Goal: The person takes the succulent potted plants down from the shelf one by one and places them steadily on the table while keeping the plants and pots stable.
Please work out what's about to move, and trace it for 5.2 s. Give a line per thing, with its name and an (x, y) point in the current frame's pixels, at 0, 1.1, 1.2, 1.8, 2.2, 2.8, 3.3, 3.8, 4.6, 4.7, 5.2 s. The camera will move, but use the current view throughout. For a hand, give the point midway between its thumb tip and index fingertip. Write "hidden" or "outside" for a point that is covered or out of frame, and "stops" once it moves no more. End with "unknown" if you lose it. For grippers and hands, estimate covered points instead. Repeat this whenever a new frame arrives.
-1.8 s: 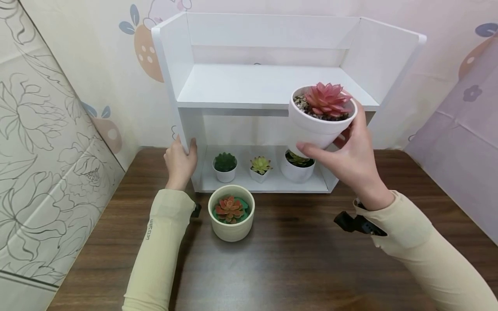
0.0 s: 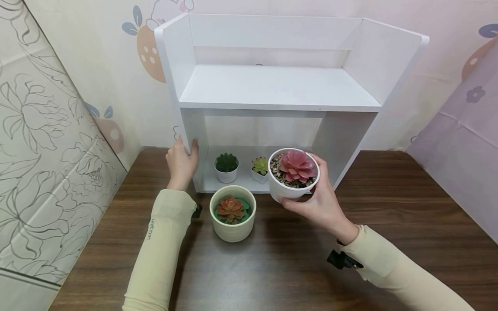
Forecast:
pink-red succulent in white pot: (293, 175) (287, 194) (287, 194) (285, 203) (283, 206) (280, 210) stops
right hand: (301, 178) (295, 197) (295, 198) (294, 206) (292, 208) (289, 213) stops

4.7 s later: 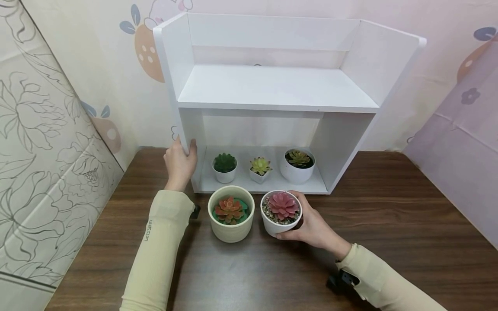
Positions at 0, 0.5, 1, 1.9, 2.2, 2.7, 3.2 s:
right hand: (289, 215) (290, 216) (291, 211) (286, 195) (276, 188) (261, 171) (246, 162)

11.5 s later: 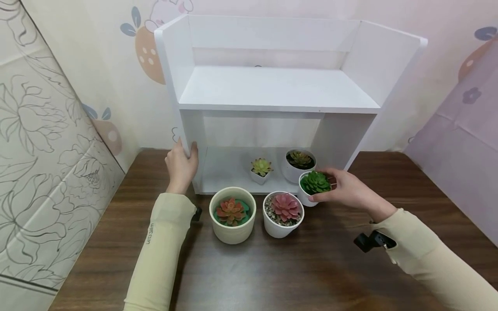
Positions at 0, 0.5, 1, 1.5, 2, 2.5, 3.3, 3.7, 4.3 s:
dark green succulent in small round white pot: (314, 187) (316, 196) (319, 202) (320, 207) stops
right hand: (321, 185) (323, 194) (325, 199) (327, 205) (328, 207) (328, 208) (329, 203) (324, 192) (309, 179)

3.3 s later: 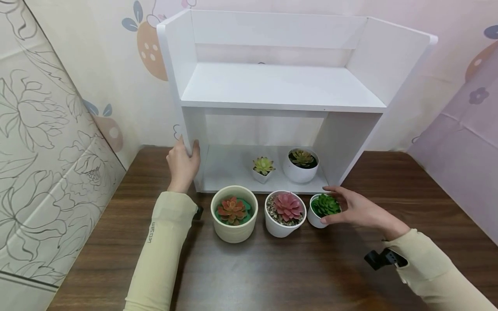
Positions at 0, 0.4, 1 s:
right hand: (331, 203) (327, 192) (312, 178)

